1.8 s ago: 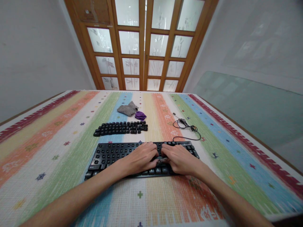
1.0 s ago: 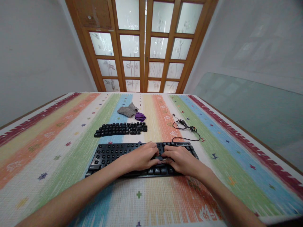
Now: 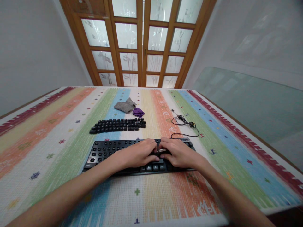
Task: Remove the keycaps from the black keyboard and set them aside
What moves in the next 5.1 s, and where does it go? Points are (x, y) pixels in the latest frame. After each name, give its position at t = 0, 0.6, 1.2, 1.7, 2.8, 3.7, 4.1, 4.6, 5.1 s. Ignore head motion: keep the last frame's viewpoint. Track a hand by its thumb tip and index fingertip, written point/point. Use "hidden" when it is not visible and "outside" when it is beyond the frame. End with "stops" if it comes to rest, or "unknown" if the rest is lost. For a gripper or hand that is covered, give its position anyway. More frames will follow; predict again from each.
metal keycap puller: (162, 151) (154, 137) (149, 126) (149, 127) (123, 141) (92, 169) (93, 169) (93, 169) (92, 163)
black keycap: hidden (145, 138) (143, 130) (142, 130) (140, 130) stops
left hand: (157, 160)/(155, 155) (140, 138)/(141, 136) (101, 130)/(102, 132) (97, 129)/(99, 132) (100, 140)/(95, 144) (83, 168)/(75, 174) (83, 168)/(82, 170) (82, 168)/(79, 169) (81, 164)/(77, 166)
right hand: (162, 155)/(160, 153) (150, 138)/(151, 137) (146, 129)/(150, 133) (146, 130)/(148, 129) (119, 144)/(124, 150) (93, 167)/(97, 164) (90, 175)/(98, 161) (90, 171)/(99, 162) (88, 166)/(97, 158)

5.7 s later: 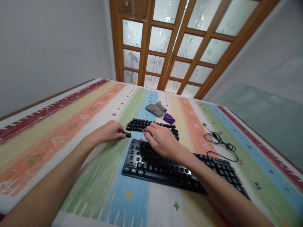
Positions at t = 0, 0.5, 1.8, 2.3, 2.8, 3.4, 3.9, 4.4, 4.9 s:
metal keycap puller: (146, 132) (155, 134) (157, 146) (153, 160) (137, 156) (151, 136) (161, 130) (162, 128) (157, 136)
black keycap: (140, 165) (140, 165) (140, 165) (140, 165) (141, 156) (144, 145) (149, 144) (142, 133) (136, 132)
left hand: (125, 136)/(123, 139) (126, 135)/(123, 138) (140, 148)/(129, 147) (141, 150)/(136, 146) (139, 149)/(132, 149) (143, 146)/(140, 147) (144, 151)/(146, 140) (141, 137)/(142, 133) (136, 134)/(138, 132)
right hand: (145, 133)/(146, 137) (151, 135)/(157, 146) (145, 151)/(147, 156) (142, 166)/(144, 165) (129, 163)/(135, 163) (143, 138)/(145, 147) (152, 133)/(149, 141) (154, 129)/(152, 134) (150, 144)/(150, 146)

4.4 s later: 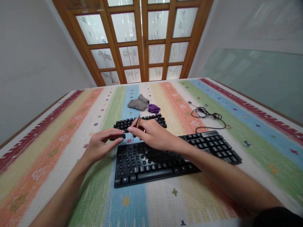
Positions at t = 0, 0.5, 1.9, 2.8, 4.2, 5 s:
metal keycap puller: (137, 125) (134, 135) (139, 162) (141, 152) (138, 134) (140, 136)
black keycap: (136, 170) (136, 170) (136, 170) (136, 170) (132, 147) (133, 149)
left hand: (123, 140)/(124, 135) (120, 137)/(123, 135) (131, 147)/(132, 144) (131, 148)/(132, 145) (132, 150)/(135, 144) (132, 154)/(135, 143)
right hand: (128, 130)/(130, 135) (127, 147)/(131, 147) (130, 184)/(136, 177) (132, 171)/(137, 168) (128, 144)/(133, 148) (132, 145)/(131, 145)

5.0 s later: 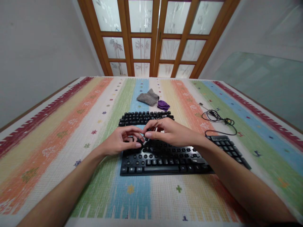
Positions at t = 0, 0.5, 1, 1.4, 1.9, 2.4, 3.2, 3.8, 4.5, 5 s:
metal keycap puller: (153, 129) (155, 127) (158, 128) (157, 125) (152, 140) (155, 142) (155, 147) (154, 148) (158, 147) (163, 151)
black keycap: (143, 141) (143, 140) (144, 141) (136, 131) (131, 128) (130, 128) hidden hidden hidden hidden
left hand: (141, 146)/(144, 135) (143, 145)/(144, 137) (142, 149)/(146, 136) (137, 134)/(136, 124) (132, 130)/(135, 120) stops
right hand: (145, 136)/(142, 137) (144, 133)/(145, 135) (147, 138)/(145, 140) (147, 132)/(148, 134) (144, 154)/(147, 153) (147, 159)/(151, 156) (145, 167)/(150, 162) (145, 166)/(150, 161) (148, 162)/(153, 159) (151, 162)/(153, 162)

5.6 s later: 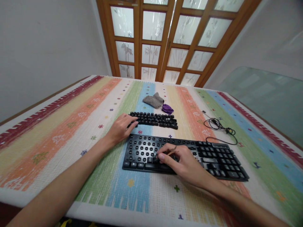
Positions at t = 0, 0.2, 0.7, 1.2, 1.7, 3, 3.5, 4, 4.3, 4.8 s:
metal keycap puller: (169, 153) (166, 155) (153, 151) (154, 140) (154, 140) (164, 129) (162, 130) (162, 129) (164, 127) (166, 131)
black keycap: (150, 160) (150, 160) hidden hidden hidden (148, 136) (150, 135) (148, 136) (145, 128) (141, 127)
left hand: (137, 124)/(139, 121) (142, 129)/(142, 129) (143, 133)/(142, 134) (145, 137)/(144, 138) (146, 140)/(145, 137) (150, 141)/(151, 135) (148, 138)/(152, 133) (148, 139)/(151, 135) (144, 130)/(146, 127) (142, 129)/(142, 127)
right hand: (158, 155)/(157, 159) (154, 160)/(154, 162) (144, 157)/(148, 160) (145, 148)/(149, 151) (146, 145)/(154, 155) (158, 130)/(154, 133) (156, 130)/(154, 132) (157, 128)/(156, 134) (161, 125)/(160, 132) (156, 135)/(157, 142)

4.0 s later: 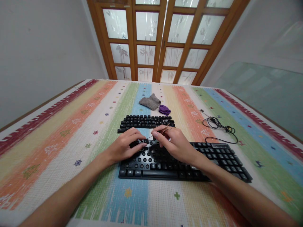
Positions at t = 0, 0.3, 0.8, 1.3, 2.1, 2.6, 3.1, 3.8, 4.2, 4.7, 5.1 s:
metal keycap puller: (158, 134) (160, 132) (162, 135) (161, 145) (168, 152) (168, 150) (168, 155) (169, 151) (172, 158) (167, 156) (175, 157)
black keycap: (144, 141) (141, 132) (138, 132) (137, 130) (135, 129) (135, 130) (134, 129) hidden hidden (137, 130) (137, 130)
left hand: (145, 144)/(148, 140) (140, 135)/(142, 132) (139, 133)/(139, 131) (137, 132)/(138, 130) (136, 131)/(137, 128) (136, 131)/(138, 129) (136, 130)/(137, 129) (146, 140)/(147, 141) (146, 143)/(147, 143) (146, 150)/(147, 150) (146, 146)/(146, 144)
right hand: (153, 133)/(152, 138) (157, 130)/(157, 136) (152, 141)/(154, 148) (150, 155)/(152, 157) (157, 166)/(158, 165) (157, 165)/(157, 162) (157, 170)/(154, 165) (158, 167)/(155, 161) (160, 178)/(156, 169) (155, 172)/(153, 166) (161, 166)/(158, 161)

